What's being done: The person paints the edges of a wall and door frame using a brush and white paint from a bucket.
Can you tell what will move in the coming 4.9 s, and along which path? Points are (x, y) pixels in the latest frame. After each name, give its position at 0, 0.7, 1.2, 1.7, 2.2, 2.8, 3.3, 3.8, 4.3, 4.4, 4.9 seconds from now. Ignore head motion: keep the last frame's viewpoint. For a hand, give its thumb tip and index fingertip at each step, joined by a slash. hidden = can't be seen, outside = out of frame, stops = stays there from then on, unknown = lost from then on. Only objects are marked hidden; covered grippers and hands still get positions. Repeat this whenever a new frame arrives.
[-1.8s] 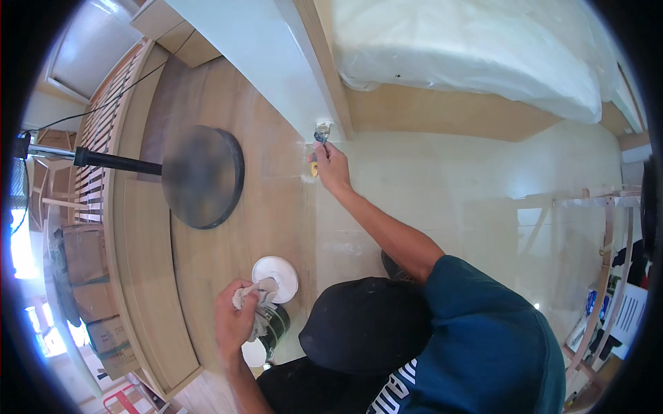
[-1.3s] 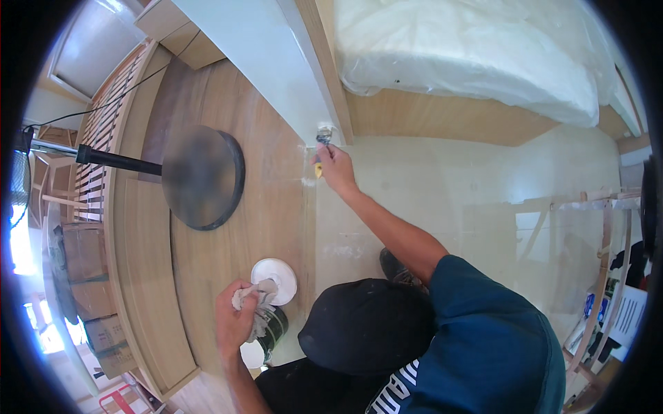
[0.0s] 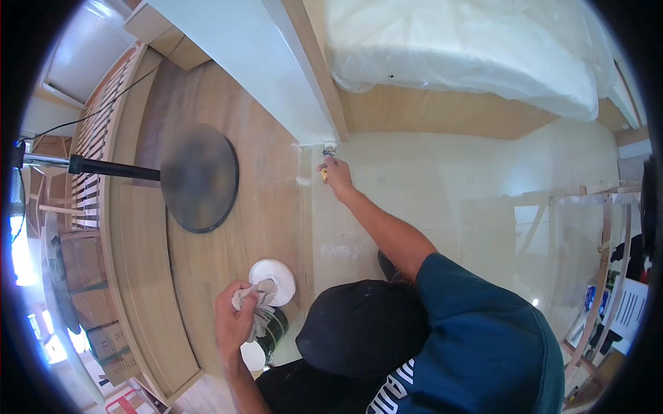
narrow paintbrush with blue and yellow handle: (328, 156) (306, 128) (275, 103) (257, 68) (281, 113) (289, 120) (304, 122) (230, 54) (238, 297) (218, 316) (245, 342)
crumpled off-white rag: (257, 302) (257, 299) (255, 300) (251, 302) (250, 302) (251, 301) (251, 303) (254, 296) (343, 394) (315, 407) outside
left hand: (252, 295)/(253, 295) (251, 292)/(252, 292) (251, 292)/(252, 291) (250, 289)/(249, 289) (249, 292)/(247, 291) (248, 292)/(247, 291) (248, 293)/(246, 291) (257, 298)/(251, 291) (355, 398)/(333, 397) (339, 410)/(303, 411) outside
right hand: (324, 156)/(318, 168) (303, 129)/(296, 146) (280, 121)/(273, 126) (255, 79)/(254, 108) (272, 118)/(267, 124) (279, 129)/(277, 128) (299, 133)/(297, 134) (235, 78)/(232, 92) (240, 291)/(238, 284) (215, 305)/(213, 297) (250, 347)/(246, 342)

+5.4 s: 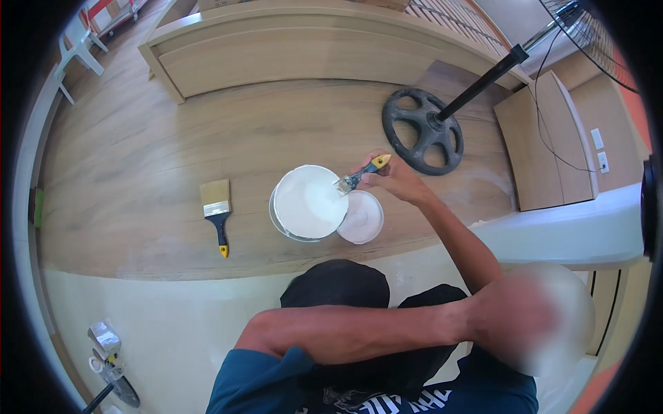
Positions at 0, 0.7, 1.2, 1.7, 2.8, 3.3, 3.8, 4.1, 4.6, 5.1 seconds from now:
narrow paintbrush with blue and yellow handle: (354, 180) (388, 181) (576, 251) (590, 254) (567, 255) (555, 256) (632, 257) (584, 254) (571, 256) (610, 261)
crumpled off-white rag: (545, 338) (537, 343) (489, 358) (493, 356) (492, 371) (492, 368) (499, 373) (494, 374) stops
left hand: (534, 339)/(548, 323) (520, 353)/(534, 337) (484, 366)/(496, 350) (487, 359)/(502, 346) (485, 371)/(500, 361) (484, 367)/(500, 357) (492, 373)/(508, 363) (486, 373)/(499, 367) (486, 373)/(501, 365) (485, 373)/(496, 367)
right hand: (363, 175)/(362, 164) (406, 162)/(406, 169) (556, 265)/(571, 255) (572, 263)/(586, 252) (551, 266)/(561, 254) (542, 265)/(549, 255) (626, 264)/(630, 262) (589, 249)/(590, 251) (572, 254)/(573, 254) (603, 262)/(615, 250)

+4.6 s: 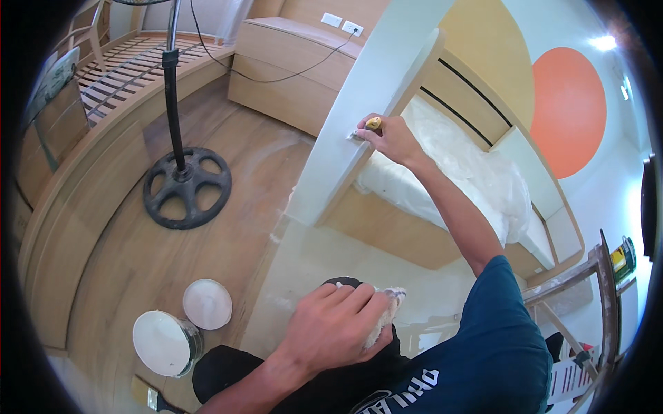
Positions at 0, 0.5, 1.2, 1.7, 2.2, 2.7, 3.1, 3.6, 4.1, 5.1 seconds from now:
narrow paintbrush with blue and yellow handle: (365, 128) (403, 85) (384, 85) (399, 85) (403, 84) (404, 79) (382, 108) (392, 90) (358, 145) (393, 83)
crumpled off-white rag: (385, 313) (384, 316) (370, 318) (362, 310) (358, 308) (357, 308) (357, 309) (357, 311) (357, 311) (352, 310)
left hand: (379, 320)/(382, 303) (377, 322)/(377, 310) (365, 324)/(366, 312) (357, 317)/(358, 305) (354, 315)/(353, 303) (353, 315)/(353, 302) (353, 317)/(352, 305) (352, 317)/(351, 304) (353, 317)/(353, 304) (347, 316)/(347, 303)
right hand: (363, 127)/(365, 124) (398, 94)/(397, 72) (369, 118)/(368, 102) (366, 100)/(380, 97) (369, 91)/(385, 93) (369, 91)/(386, 92) (354, 117)/(370, 116) (360, 103)/(377, 102) (335, 150)/(348, 148) (362, 91)/(376, 93)

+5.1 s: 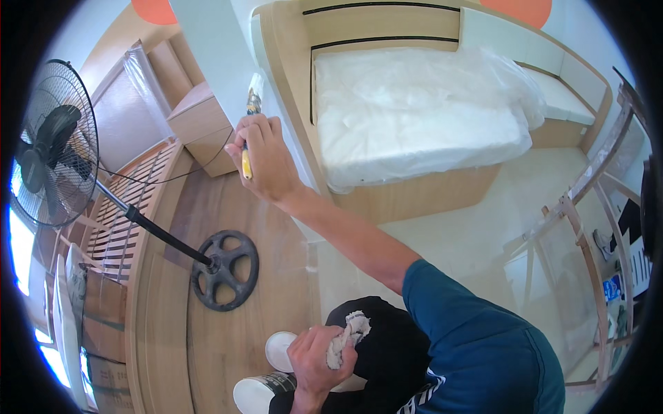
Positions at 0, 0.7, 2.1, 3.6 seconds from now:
narrow paintbrush with blue and yellow handle: (253, 114) (277, 191) (280, 171) (249, 69)
crumpled off-white rag: (348, 336) (346, 334) (368, 351) (359, 350)
left hand: (347, 343)/(339, 334) (345, 341)/(337, 331) (370, 356)/(354, 348) (360, 356)/(348, 348)
right hand: (234, 148)/(244, 139) (268, 213)/(271, 204) (282, 175)/(282, 166) (267, 79)/(239, 84)

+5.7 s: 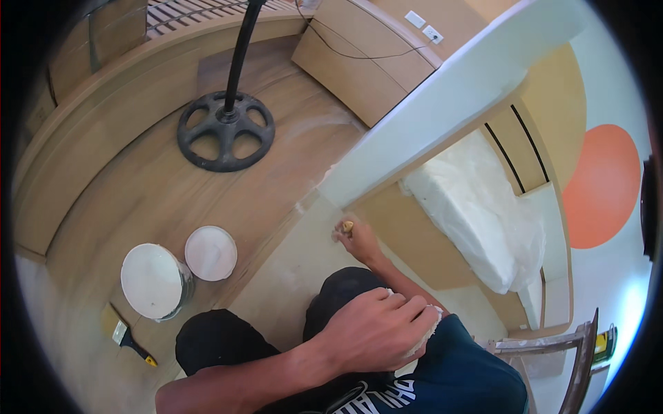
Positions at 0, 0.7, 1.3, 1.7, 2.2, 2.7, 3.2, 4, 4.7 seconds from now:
narrow paintbrush with blue and yellow handle: (343, 229) (366, 185) (341, 208) (353, 200) (383, 181) (349, 235) (362, 193) (356, 191) (351, 196)
crumpled off-white rag: (429, 326) (396, 348) (380, 311) (377, 322) (373, 336) (368, 350) (355, 347) (368, 331) (366, 332)
left hand: (415, 337)/(425, 314) (382, 356)/(377, 339) (372, 316)/(361, 313) (366, 324)/(355, 313) (369, 331)/(359, 324) (370, 338)/(364, 322) (369, 340)/(367, 320) (367, 335)/(365, 321) (368, 335)/(361, 322)
right hand: (338, 231)/(341, 224) (367, 187)/(372, 181) (340, 212)/(341, 205) (351, 204)/(351, 196) (381, 185)/(381, 172) (352, 235)/(359, 232) (339, 207)/(343, 200) (337, 202)/(343, 200) (332, 204)/(338, 203)

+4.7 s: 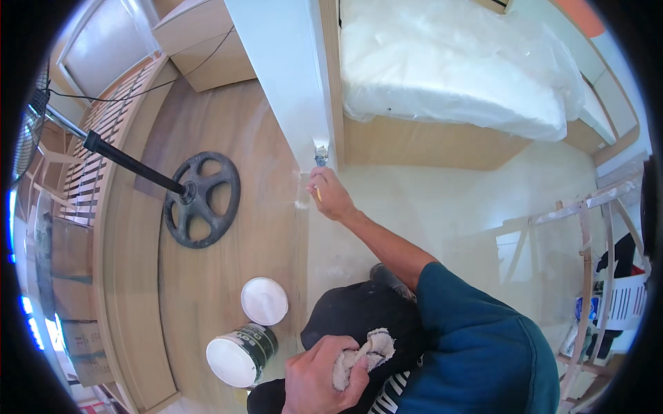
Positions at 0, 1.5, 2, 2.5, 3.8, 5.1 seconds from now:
narrow paintbrush with blue and yellow handle: (320, 166) (233, 356) (204, 344) (199, 331) (205, 314) (385, 18)
crumpled off-white rag: (363, 356) (362, 332) (363, 326) (367, 326) (366, 334) (272, 260)
left hand: (365, 359)/(353, 347) (412, 343)/(407, 331) (408, 342)/(407, 332) (409, 341)/(409, 332) (411, 349)/(409, 340) (284, 263)/(269, 258)
right hand: (309, 189)/(313, 184) (239, 354)/(234, 359) (202, 340)/(198, 340) (184, 323)/(186, 317) (187, 303)/(188, 294) outside

